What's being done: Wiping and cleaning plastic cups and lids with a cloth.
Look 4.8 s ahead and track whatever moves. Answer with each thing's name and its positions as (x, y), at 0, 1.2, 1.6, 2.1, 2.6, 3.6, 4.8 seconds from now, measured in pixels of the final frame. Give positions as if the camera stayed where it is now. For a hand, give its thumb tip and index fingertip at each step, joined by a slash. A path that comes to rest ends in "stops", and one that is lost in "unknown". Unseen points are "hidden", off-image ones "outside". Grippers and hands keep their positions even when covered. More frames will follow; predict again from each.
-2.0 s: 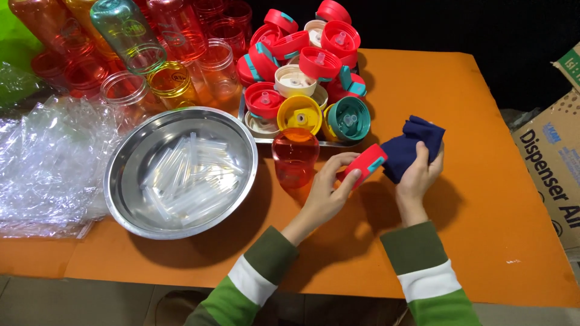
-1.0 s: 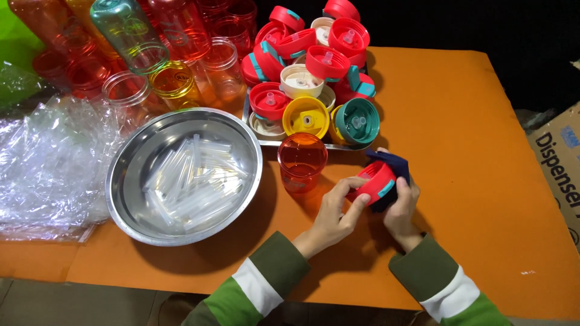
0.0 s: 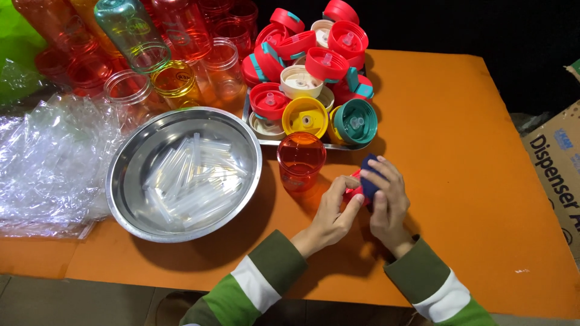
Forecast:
red lid with teal latch: (357, 187) (370, 185) (361, 188) (366, 191) (367, 188) (375, 186) (379, 178)
navy blue cloth: (370, 177) (374, 205) (381, 187) (380, 194) (381, 194) (392, 180) (378, 182)
left hand: (359, 196)/(358, 192) (357, 191)/(360, 189) (357, 191)/(361, 189) (361, 195)/(364, 192) (359, 192)/(361, 189) (368, 193)/(375, 180) (359, 205)/(369, 200)
right hand: (384, 191)/(363, 170) (410, 174)/(375, 151) (373, 233)/(374, 201) (399, 199)/(380, 166) (390, 200)/(387, 162) (353, 202)/(386, 158) (370, 199)/(352, 178)

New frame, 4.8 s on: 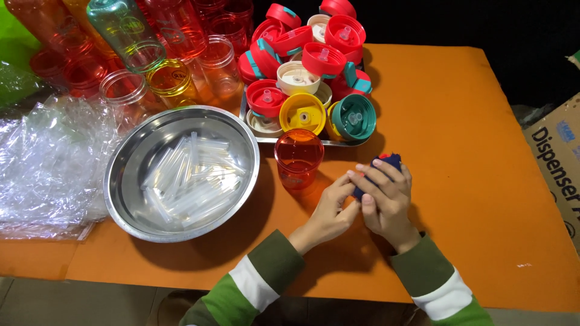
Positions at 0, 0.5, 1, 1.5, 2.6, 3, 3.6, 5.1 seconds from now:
red lid with teal latch: (377, 172) (378, 178) (379, 183) (378, 164) (383, 183) (377, 171) (369, 184) (377, 170)
navy blue cloth: (375, 176) (379, 173) (388, 167) (381, 175) (386, 165) (373, 204) (382, 184) (386, 182)
left hand: (358, 199)/(367, 195) (359, 198)/(375, 189) (369, 196)/(379, 188) (357, 199)/(362, 195) (371, 199)/(379, 190) (367, 194)/(371, 184) (363, 189)/(373, 177) (365, 199)/(374, 192)
right hand: (367, 193)/(349, 173) (368, 196)/(349, 175) (401, 164)/(377, 151) (359, 197)/(343, 175) (406, 162)/(379, 148) (393, 159)/(365, 148) (366, 207)/(371, 156) (357, 200)/(346, 179)

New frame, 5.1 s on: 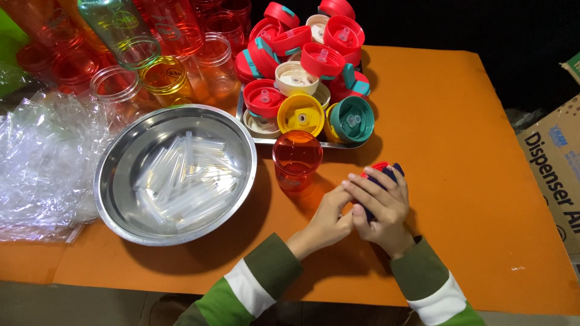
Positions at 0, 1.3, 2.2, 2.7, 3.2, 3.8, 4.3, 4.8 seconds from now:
red lid with teal latch: (375, 174) (374, 175) (372, 190) (376, 178) (368, 180) (352, 165) stops
navy blue cloth: (384, 186) (387, 182) (380, 200) (376, 209) (381, 189) (380, 172) (373, 172) (372, 173)
left hand: (363, 203)/(371, 195) (365, 205)/(372, 199) (368, 204)/(377, 197) (365, 197)/(373, 183) (364, 187)/(369, 174) (338, 169)/(348, 158) (338, 170)/(346, 163) (335, 169)/(341, 164)
right hand: (355, 204)/(344, 182) (363, 200)/(349, 182) (394, 185)/(372, 164) (395, 177)/(378, 145) (355, 202)/(389, 149) (352, 206)/(347, 183) (350, 210)/(343, 177) (341, 226)/(340, 183)

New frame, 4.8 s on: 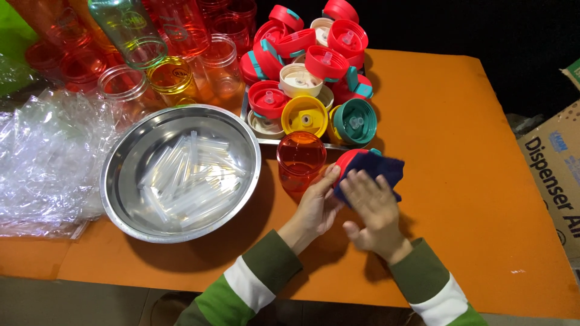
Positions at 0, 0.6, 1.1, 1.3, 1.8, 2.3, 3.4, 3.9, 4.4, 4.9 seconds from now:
red lid with teal latch: (351, 164) (353, 159) (354, 166) (362, 177) (371, 207) (369, 201) (375, 185) (365, 183) (357, 174) (363, 184)
navy blue cloth: (373, 173) (367, 173) (378, 175) (387, 157) (390, 178) (394, 169) (395, 177) (394, 164) (390, 182) (381, 166)
left hand: (337, 169)/(343, 165) (336, 165)/(344, 158) (342, 170)/(349, 163) (346, 171)/(355, 162) (374, 204)/(378, 203) (371, 199)/(378, 195) (364, 187)/(372, 174) (337, 171)/(351, 167) (333, 167)/(352, 165) (338, 169)/(353, 169)
right hand: (343, 225)/(342, 183) (339, 220)/(335, 185) (341, 228)/(348, 181) (382, 201)/(385, 153) (378, 217)/(363, 183) (379, 210)/(371, 176) (383, 197)/(400, 158) (393, 215)/(386, 168) (340, 225)/(346, 189) (397, 200)/(370, 166)

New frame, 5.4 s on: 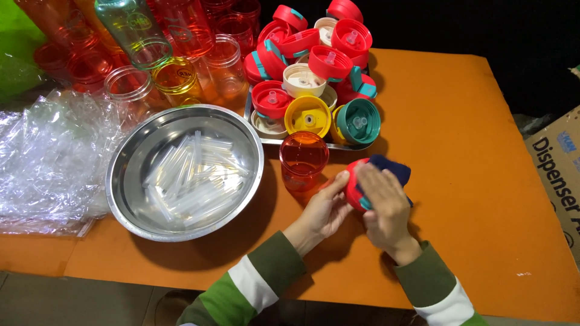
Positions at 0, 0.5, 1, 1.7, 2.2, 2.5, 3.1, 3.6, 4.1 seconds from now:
red lid with teal latch: (359, 186) (365, 169) (384, 201) (363, 168) (372, 185) (378, 181) (379, 170) (370, 182) (366, 182)
navy blue cloth: (391, 173) (383, 180) (392, 189) (385, 184) (392, 166) (393, 160) (381, 215) (384, 223) (392, 186)
left hand: (347, 174)/(354, 172) (361, 180)/(368, 179) (381, 206)/(387, 195) (348, 174)/(356, 167) (359, 179)/(368, 167) (382, 211)/(386, 196) (378, 201)/(386, 196) (383, 207)/(355, 154) (378, 203)/(352, 152)
right hand: (366, 220)/(356, 170) (341, 235)/(343, 182) (420, 176)/(374, 167) (344, 214)/(335, 193) (403, 199)/(393, 157) (388, 195)/(412, 153) (389, 168)/(386, 165) (382, 169)/(372, 165) (394, 182)/(385, 162)

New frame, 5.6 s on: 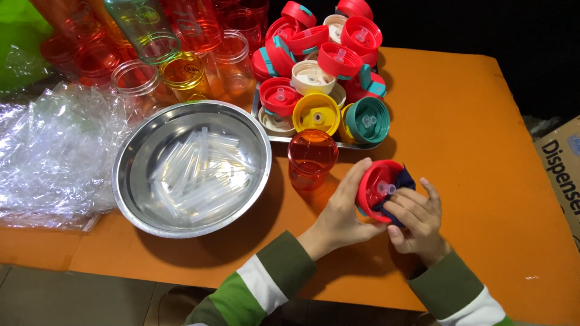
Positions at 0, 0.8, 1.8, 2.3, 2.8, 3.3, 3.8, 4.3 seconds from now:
red lid with teal latch: (381, 190) (358, 190) (347, 207) (344, 209) (343, 209) (345, 211) (343, 206) (343, 203)
navy blue cloth: (401, 194) (368, 213) (379, 215) (376, 217) (369, 217) (364, 222) (360, 220) (359, 216)
left hand: (389, 217)/(372, 163) (347, 193)/(352, 195) (339, 207)/(344, 202) (335, 210)/(340, 200) (334, 209)/(338, 196) (331, 213)/(341, 203) (335, 208)/(336, 193) (334, 206)/(335, 192)
right hand: (389, 228)/(383, 205) (354, 223)/(354, 208) (365, 235)/(353, 219) (364, 240)/(350, 222) (364, 244)/(348, 223) (356, 248)/(342, 224) (353, 245)/(339, 222) (355, 242)/(339, 218)

